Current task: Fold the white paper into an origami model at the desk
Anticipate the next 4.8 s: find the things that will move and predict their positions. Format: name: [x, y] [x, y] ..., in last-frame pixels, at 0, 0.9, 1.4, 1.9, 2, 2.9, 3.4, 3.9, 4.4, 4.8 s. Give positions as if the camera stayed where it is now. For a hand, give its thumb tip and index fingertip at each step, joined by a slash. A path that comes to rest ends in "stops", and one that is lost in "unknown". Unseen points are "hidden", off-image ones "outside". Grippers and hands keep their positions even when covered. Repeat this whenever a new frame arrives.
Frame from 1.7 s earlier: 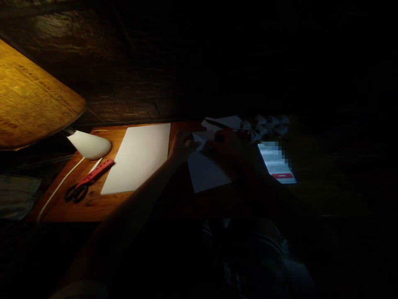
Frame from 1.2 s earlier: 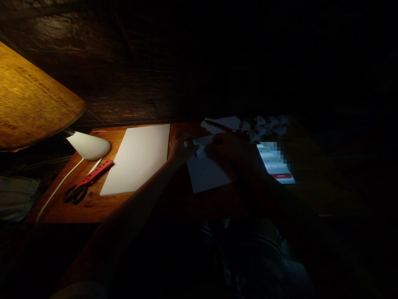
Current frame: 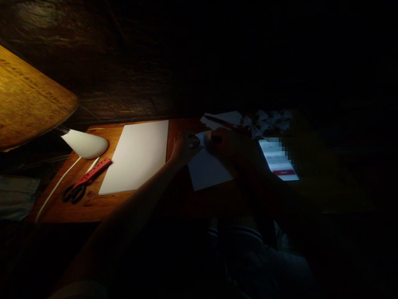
right hand: [212, 141]/[212, 143] [213, 145]/[207, 146] [214, 146]/[209, 147] [213, 146]/[206, 145] [214, 145]/[206, 144] [207, 143]/[205, 143] [208, 144]/[205, 142] [208, 144]/[203, 140] [209, 142]/[209, 143] [209, 141]/[208, 141]

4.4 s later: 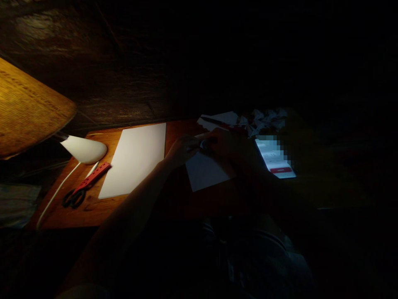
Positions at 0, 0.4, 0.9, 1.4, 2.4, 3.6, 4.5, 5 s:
right hand: [206, 143]/[206, 144] [206, 142]/[205, 142] [206, 144]/[207, 144] [207, 144]/[205, 140] [206, 145]/[200, 143] [205, 152]/[202, 144] [207, 151]/[205, 147] [208, 152]/[206, 150]

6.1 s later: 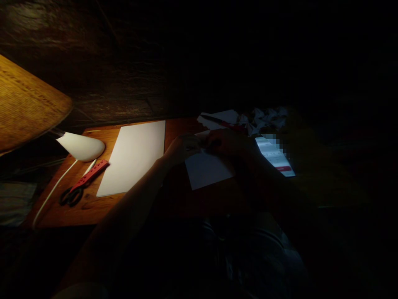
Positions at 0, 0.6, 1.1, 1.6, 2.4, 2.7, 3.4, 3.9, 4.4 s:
small folded white origami paper: [201, 146] [201, 144] [201, 144] [200, 143] [201, 143] [201, 142] [201, 143] [201, 141] [202, 138]
right hand: [209, 150]/[205, 149] [209, 150]/[205, 152] [208, 151]/[205, 152] [208, 151]/[205, 152] [212, 142]/[210, 142] [211, 145]/[207, 143] stops

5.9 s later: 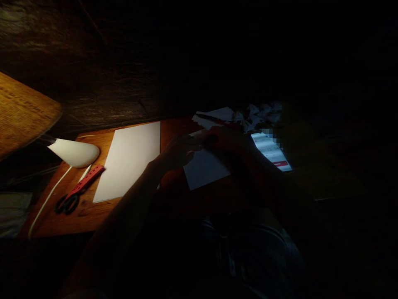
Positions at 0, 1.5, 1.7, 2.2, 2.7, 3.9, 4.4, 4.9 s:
small folded white origami paper: [199, 136] [196, 136] [197, 136] [197, 136] [196, 137] [194, 137] [191, 141] [194, 136]
left hand: [192, 153]/[203, 151] [191, 153]/[199, 149] [191, 153]/[200, 149] [192, 154]/[199, 151] [192, 153]/[199, 151] [186, 153]/[193, 152] [181, 151]/[189, 151] [187, 152]/[191, 152]
right hand: [208, 146]/[202, 144] [208, 147]/[207, 146] [207, 147]/[205, 146] [213, 145]/[205, 147] [217, 148]/[210, 150] [201, 155]/[200, 153] [205, 151]/[201, 153] [202, 151]/[200, 152]

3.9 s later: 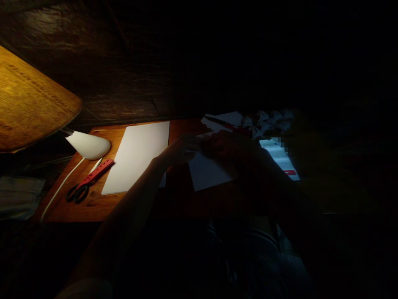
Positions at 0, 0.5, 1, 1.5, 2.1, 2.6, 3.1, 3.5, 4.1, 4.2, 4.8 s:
left hand: [193, 153]/[200, 154] [188, 151]/[196, 152] [194, 152]/[198, 154] [201, 149]/[200, 148] [202, 141]/[201, 144] [202, 143]/[198, 145] [202, 143]/[196, 145] [204, 143]/[199, 147] [204, 145]/[198, 149] [203, 144]/[198, 148] [200, 141]/[199, 144]
right hand: [208, 156]/[207, 154] [212, 153]/[207, 155] [209, 153]/[207, 153] [213, 148]/[210, 141] [209, 144]/[206, 143] [207, 145]/[205, 144] [206, 140]/[206, 141] [208, 139]/[209, 141] [210, 140]/[209, 142] [210, 140]/[209, 143] [209, 145]/[205, 143]

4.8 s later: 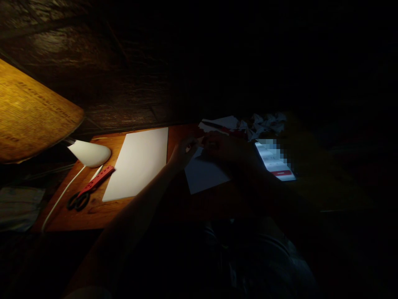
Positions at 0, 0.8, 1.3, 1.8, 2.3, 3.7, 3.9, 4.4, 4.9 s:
left hand: [197, 145]/[196, 149] [200, 147]/[198, 151] [202, 144]/[198, 152] [197, 147]/[194, 151] [203, 151]/[197, 154] [202, 154]/[200, 157] [203, 152]/[200, 154] [195, 139]/[192, 138] [202, 148]/[196, 150]
right hand: [206, 149]/[202, 148] [204, 153]/[203, 153] [204, 155]/[203, 154] [207, 146]/[208, 146] [203, 148]/[205, 149] [207, 145]/[207, 146] [208, 144]/[208, 146] [207, 144]/[206, 140] [201, 145]/[204, 141]

